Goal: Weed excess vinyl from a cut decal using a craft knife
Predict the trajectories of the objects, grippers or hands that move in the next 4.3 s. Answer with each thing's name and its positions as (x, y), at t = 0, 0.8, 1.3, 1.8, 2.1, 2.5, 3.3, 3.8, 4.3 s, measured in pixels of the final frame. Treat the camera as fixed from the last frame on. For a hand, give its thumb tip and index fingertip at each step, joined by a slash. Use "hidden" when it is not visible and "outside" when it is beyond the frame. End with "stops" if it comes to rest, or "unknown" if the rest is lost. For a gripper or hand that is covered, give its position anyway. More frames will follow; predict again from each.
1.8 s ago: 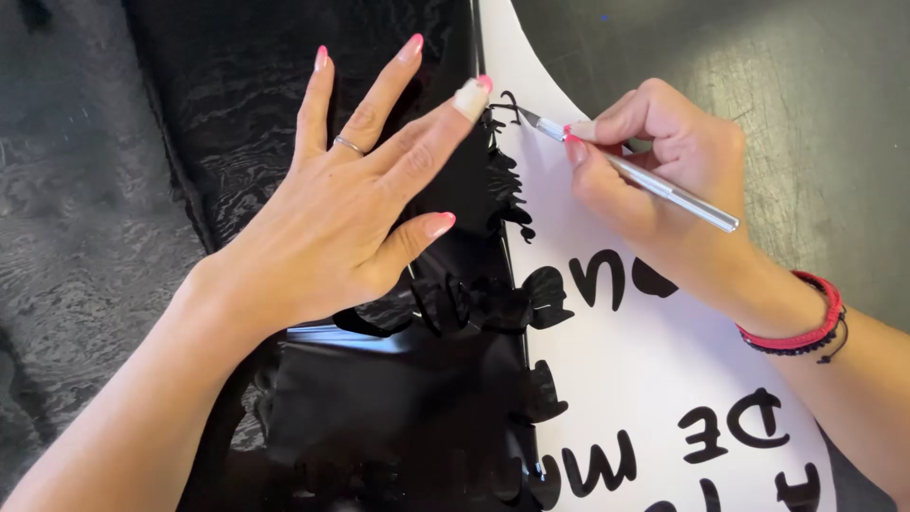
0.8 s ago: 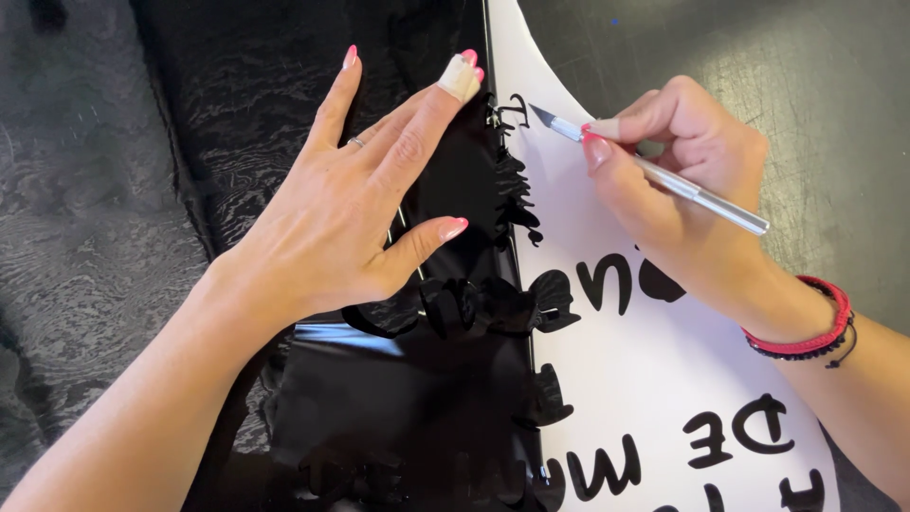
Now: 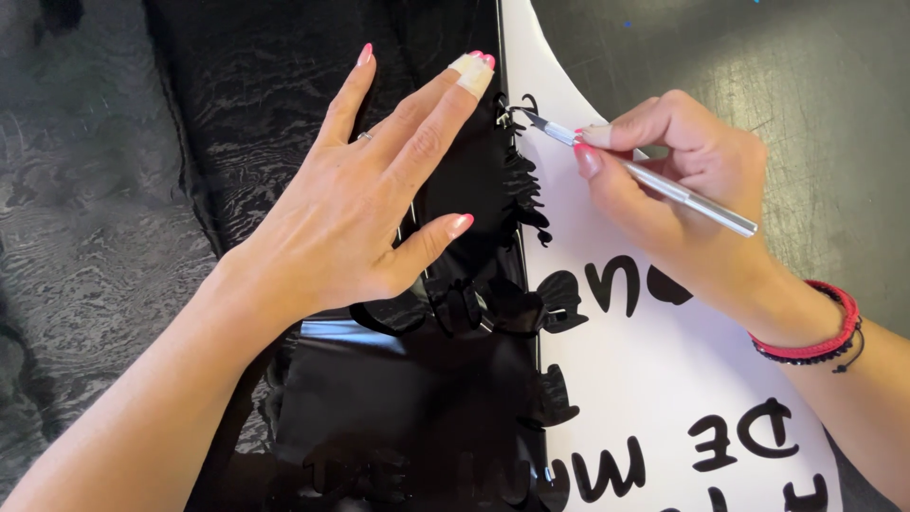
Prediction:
silver craft knife: (640, 172) (627, 169) (638, 166) (661, 168) (661, 168) (658, 169) (664, 170) (682, 145) (695, 151)
left hand: (474, 216)/(475, 75) (478, 218)/(481, 93) (473, 216)/(480, 94) (473, 227)/(525, 100) (472, 223)/(527, 103) (470, 221)/(527, 100) (473, 220)/(526, 99) (473, 226)/(520, 93) (476, 227)/(510, 84)
right hand: (586, 153)/(597, 151) (577, 151)/(590, 157) (583, 147)/(593, 144) (605, 140)/(625, 153) (602, 138)/(618, 151) (603, 137)/(618, 154) (610, 141)/(621, 151) (617, 133)/(635, 143) (629, 130)/(644, 142)

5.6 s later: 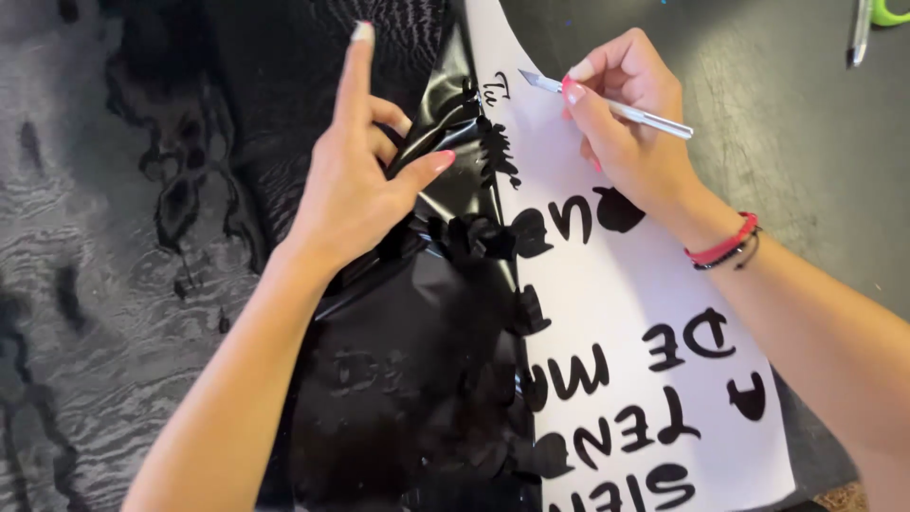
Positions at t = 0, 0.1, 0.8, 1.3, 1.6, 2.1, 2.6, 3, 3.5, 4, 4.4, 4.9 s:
silver craft knife: (607, 104) (606, 103) (640, 67) (650, 78) (685, 105) (546, 237) (541, 231) (541, 228) (526, 230) (551, 231) (559, 204) (607, 174)
glossy black vinyl sheet: (419, 296) (412, 301) (404, 278) (404, 279) (410, 276) stops
left hand: (445, 158)/(359, 29) (450, 165)/(374, 34) (450, 169)/(391, 45) (455, 171)/(389, 36) (463, 175)/(398, 47) (456, 165)/(393, 51) stops
right hand: (572, 85)/(588, 88) (575, 82)/(589, 74) (608, 46)/(618, 40) (620, 46)/(626, 31) (632, 76)/(627, 66) (529, 204)/(526, 210) (525, 197)/(517, 202) (523, 198)/(518, 202) (498, 205)/(498, 195) (515, 201)/(499, 165) (533, 182)/(549, 138) (612, 109)/(567, 111)

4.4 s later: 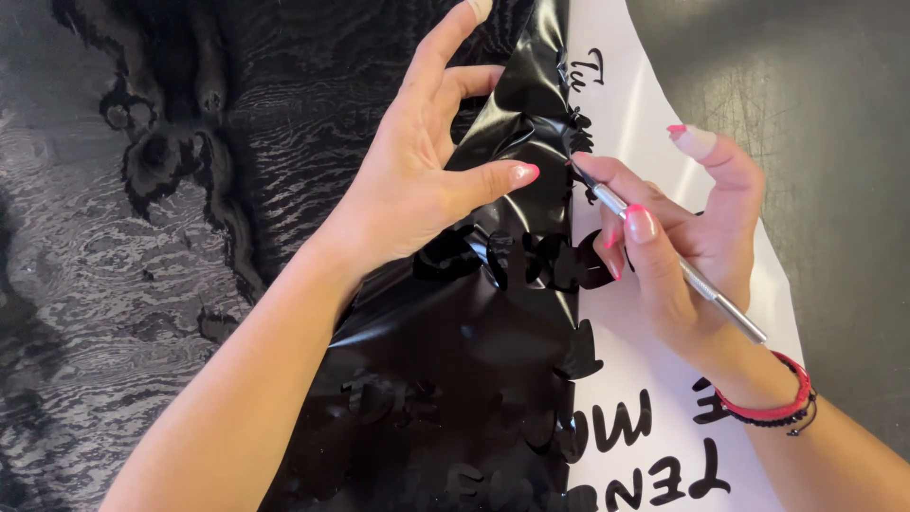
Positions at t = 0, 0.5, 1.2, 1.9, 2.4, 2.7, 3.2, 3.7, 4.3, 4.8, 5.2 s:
silver craft knife: (668, 252) (734, 222) (700, 221) (668, 318) (667, 260) (647, 267) (618, 285) (611, 282) (606, 278) (622, 274) (641, 268)
left hand: (531, 174)/(474, 10) (529, 172)/(474, 11) (550, 177)/(484, 14) (539, 177)/(487, 16) (530, 175)/(485, 13) stops
right hand: (635, 216)/(672, 166) (778, 148)/(684, 127) (669, 196)/(680, 184) (645, 248)/(650, 254) (630, 209)/(650, 204) (610, 215)/(609, 209) (591, 225)/(604, 240) (583, 208)/(589, 216) (582, 205)/(586, 213) (592, 203)/(604, 178) (607, 198)/(595, 152)

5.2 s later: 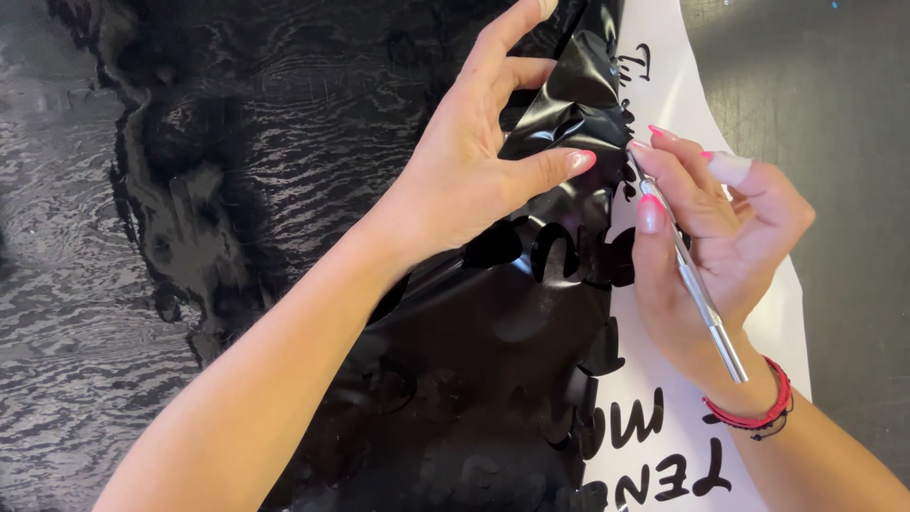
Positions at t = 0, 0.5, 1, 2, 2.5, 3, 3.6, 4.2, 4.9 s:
silver craft knife: (685, 266) (720, 265) (752, 267) (665, 303) (856, 252) outside (745, 188) (738, 193) (734, 194)
glossy black vinyl sheet: (498, 287) (497, 286) (494, 282) (488, 290) (494, 291) (491, 283) (526, 270) (531, 273) (528, 278)
left hand: (584, 163)/(547, 5) (576, 159)/(541, 2) (572, 156)/outside (583, 159)/(546, 7) (581, 159)/(559, 6) (563, 165)/(584, 22) (589, 167)/(593, 34) (591, 170)/(591, 33) (592, 167)/(598, 37)
right hand: (657, 194)/(644, 147) (683, 188)/(685, 141) (729, 221)/(745, 153) (646, 284)/(657, 192) outside/(764, 192) outside (722, 155)/(740, 182) (710, 160)/(736, 190) (701, 162)/(729, 185)

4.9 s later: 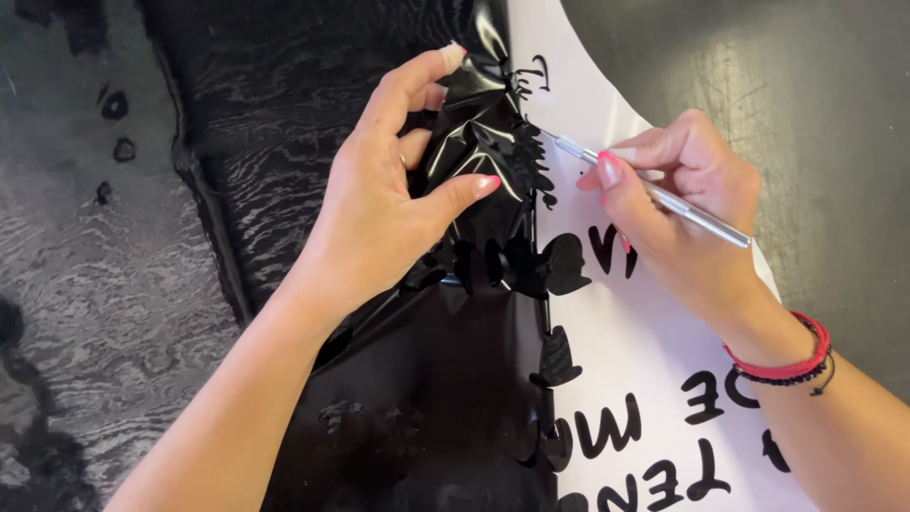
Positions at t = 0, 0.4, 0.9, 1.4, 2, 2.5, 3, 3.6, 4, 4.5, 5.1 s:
left hand: (491, 184)/(461, 58) (491, 183)/(457, 59) (487, 179)/(430, 40) (503, 182)/(457, 49) (509, 175)/(462, 53) (506, 177)/(465, 53) (496, 182)/(461, 53) (520, 180)/(475, 51) (499, 185)/(467, 51) (497, 183)/(473, 59) (494, 188)/(473, 56)
right hand: (607, 160)/(640, 179) (609, 158)/(640, 180) (606, 163)/(633, 181) (634, 147)/(660, 176) (610, 153)/(635, 171) (604, 153)/(633, 171) (603, 153)/(634, 174) (614, 154)/(642, 173) (614, 150)/(640, 170) (617, 158)/(642, 176) (602, 167)/(633, 176)

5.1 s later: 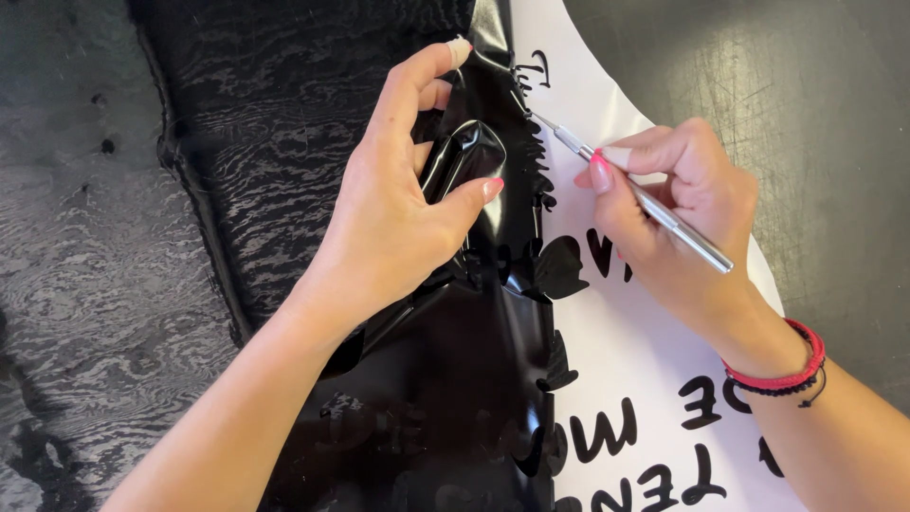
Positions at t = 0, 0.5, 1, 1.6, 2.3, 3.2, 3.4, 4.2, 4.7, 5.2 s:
silver craft knife: (631, 191) (632, 203) (634, 198) (634, 198) (651, 190) (655, 184) (651, 195) (616, 192) (618, 189) (611, 195)
left hand: (490, 187)/(468, 50) (480, 188)/(457, 52) (497, 205)/(463, 59) (501, 206)/(462, 61) (487, 181)/(446, 43) (457, 183)/(532, 58) (461, 148)/(543, 88) (470, 183)/(464, 24) (475, 182)/(477, 31) (478, 182)/(472, 26)
right hand: (602, 166)/(633, 176) (598, 179)/(623, 188) (606, 175)/(628, 180) (599, 175)/(628, 183) (617, 157)/(646, 176) (628, 151)/(662, 173) (621, 160)/(649, 186) (585, 171)/(626, 195) (589, 165)/(617, 183) (581, 172)/(618, 193)

